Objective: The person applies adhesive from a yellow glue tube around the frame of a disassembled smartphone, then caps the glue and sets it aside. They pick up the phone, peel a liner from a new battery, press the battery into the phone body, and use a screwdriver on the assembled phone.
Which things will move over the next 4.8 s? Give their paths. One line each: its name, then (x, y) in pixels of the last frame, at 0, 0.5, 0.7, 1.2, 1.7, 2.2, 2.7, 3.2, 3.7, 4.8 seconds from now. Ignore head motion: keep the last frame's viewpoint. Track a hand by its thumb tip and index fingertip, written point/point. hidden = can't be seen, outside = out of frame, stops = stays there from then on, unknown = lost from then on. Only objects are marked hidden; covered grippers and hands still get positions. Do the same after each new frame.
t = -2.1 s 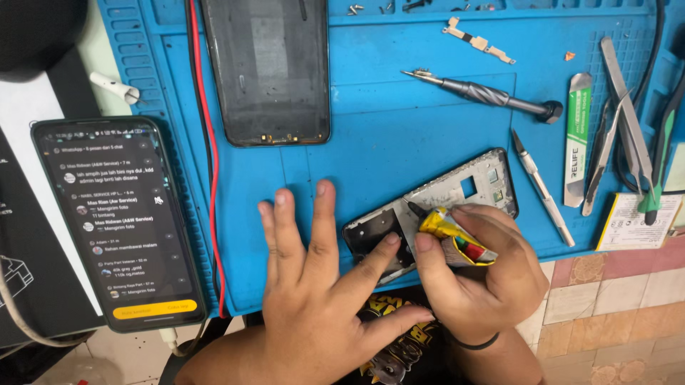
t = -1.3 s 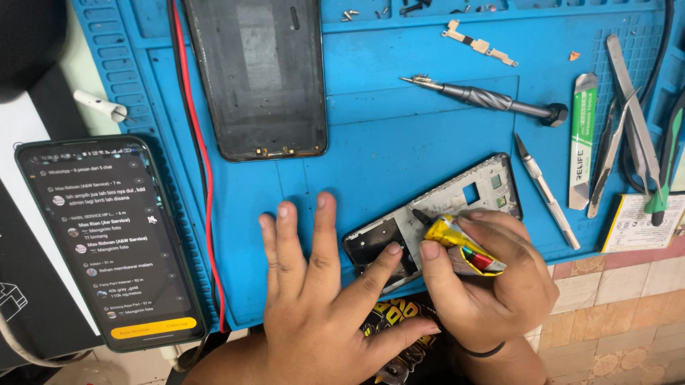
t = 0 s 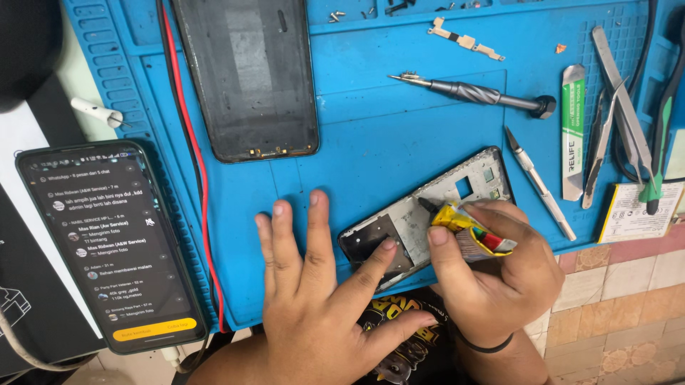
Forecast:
yellow glue tube: (469, 230) (474, 223) (473, 223) (479, 219) (485, 213) (483, 211) (483, 210) (481, 210) (486, 207) (498, 198)
left hand: (429, 320)/(390, 243) (424, 317)/(389, 241) (423, 318)/(388, 243) (421, 319)/(385, 243) (418, 319)/(381, 247) (414, 319)/(379, 244) (412, 317)/(376, 245) (411, 318)/(374, 246) (408, 317)/(373, 245) (402, 316)/(370, 245)
right hand: (437, 222)/(478, 210) (444, 219)/(486, 212) (440, 216)/(480, 210) (448, 215)/(487, 208) (455, 212)/(490, 207) (452, 211)/(490, 201) (450, 206)/(490, 202) (450, 207)/(488, 203) (455, 205)/(494, 200) (468, 197)/(500, 192)

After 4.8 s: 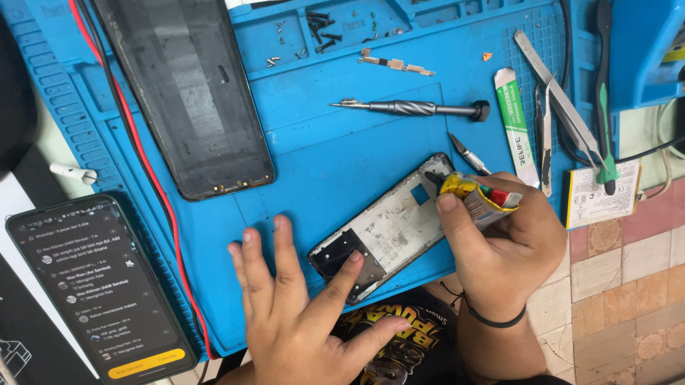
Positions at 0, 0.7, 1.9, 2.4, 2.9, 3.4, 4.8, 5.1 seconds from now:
yellow glue tube: (475, 196) (482, 190) (489, 186) (487, 186) (493, 190) (430, 268) (403, 177) (414, 180)
left hand: (398, 323)/(357, 257) (396, 322)/(355, 257) (395, 319)/(354, 254) (394, 318)/(353, 254) (395, 314)/(351, 256) (282, 353)/(224, 161) (438, 281)/(393, 216) (452, 293)/(403, 222)
right hand: (446, 199)/(476, 190) (452, 192)/(479, 187) (462, 183)/(486, 184) (459, 183)/(485, 188) (467, 186)/(492, 195) (415, 281)/(423, 254) (384, 181)/(412, 160) (390, 189)/(420, 166)

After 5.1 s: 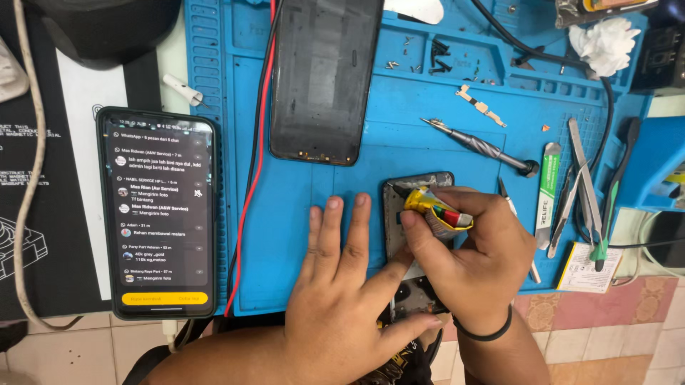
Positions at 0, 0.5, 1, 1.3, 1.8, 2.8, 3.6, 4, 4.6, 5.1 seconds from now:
yellow glue tube: (435, 210) (445, 211) (451, 211) (453, 210) (445, 211) (455, 210) stops
right hand: (410, 211)/(445, 199) (419, 208)/(453, 202) (424, 207)/(456, 199) (426, 207)/(460, 200) (421, 210)/(453, 203) (428, 205)/(460, 205) (432, 205)/(465, 204) (435, 204)/(468, 201) (433, 204)/(466, 206) (436, 202)/(467, 208)

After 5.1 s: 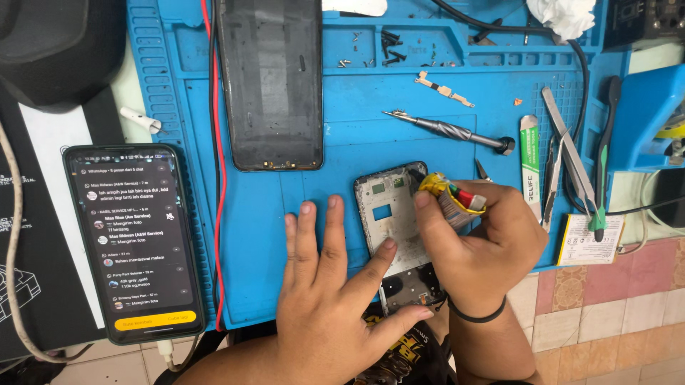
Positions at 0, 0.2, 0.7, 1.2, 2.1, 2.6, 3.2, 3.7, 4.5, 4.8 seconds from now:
yellow glue tube: (448, 196) (447, 197) (453, 198) (459, 196) (458, 196) (529, 244) (428, 298) (459, 201) (392, 249) (395, 247)
silver and black smartphone frame: (404, 241) (404, 241) (404, 241) (404, 241) (404, 241) (404, 241) (386, 231) (401, 239) (407, 219) (407, 219)
left hand: (426, 314)/(391, 246) (425, 313)/(389, 247) (424, 313)/(388, 247) (423, 314)/(387, 248) (423, 312)/(386, 248) (414, 306)/(384, 240) (281, 147)/(289, 56) (278, 286)/(235, 170) (390, 299)/(368, 259) (392, 304)/(372, 267)
right hand: (427, 190)/(459, 193) (425, 192)/(460, 190) (432, 191)/(464, 195) (433, 188)/(464, 196) (432, 187)/(465, 197) (513, 253)/(530, 238) (422, 313)/(428, 288) (442, 222)/(462, 196) (372, 246)/(398, 229) (376, 242)/(401, 231)

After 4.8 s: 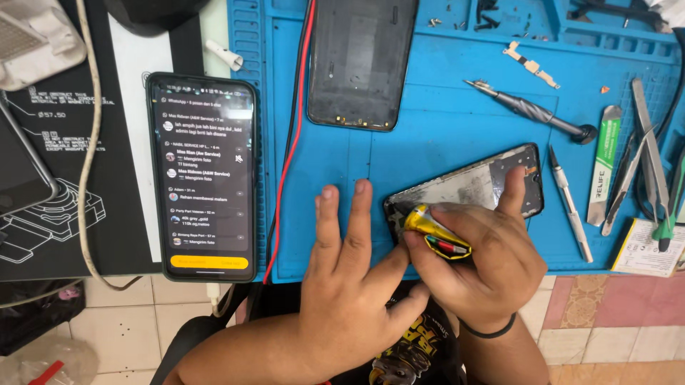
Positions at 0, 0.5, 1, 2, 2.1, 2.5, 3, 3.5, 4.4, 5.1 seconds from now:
yellow glue tube: (433, 230) (435, 232) (435, 228) (437, 226) (433, 228) (436, 225) (435, 224) (443, 219) (442, 216) (448, 213)
left hand: (419, 288)/(405, 248) (423, 289)/(407, 251) (423, 289)/(406, 246) (419, 286)/(407, 238) (418, 286)/(406, 239) (419, 287)/(405, 238) (418, 288)/(403, 238) (419, 290)/(401, 234) (416, 289)/(397, 234) (414, 289)/(394, 234)
right hand: (414, 223)/(443, 214) (413, 225)/(444, 216) (410, 224)/(443, 212) (417, 216)/(449, 214) (410, 221)/(442, 216) (417, 219)/(445, 213) (416, 217)/(445, 213) (419, 216)/(451, 210) (422, 210)/(452, 210) (429, 206)/(456, 215)

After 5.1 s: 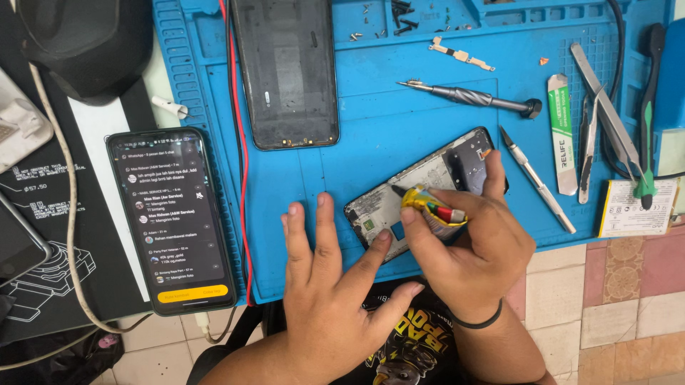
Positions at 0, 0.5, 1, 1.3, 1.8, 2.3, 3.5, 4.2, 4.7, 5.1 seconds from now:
yellow glue tube: (431, 206) (443, 200) (451, 196) (448, 197) (459, 191) (462, 189) (467, 186) (487, 178) (481, 177) (487, 175)
right hand: (412, 203)/(439, 207) (423, 197)/(451, 191) (429, 192)/(458, 188) (431, 195)/(457, 186) (441, 187)/(464, 182) (446, 186)/(468, 183) (450, 182)/(468, 182) (465, 175)/(486, 178) (461, 175)/(481, 173) (465, 171)/(492, 169)

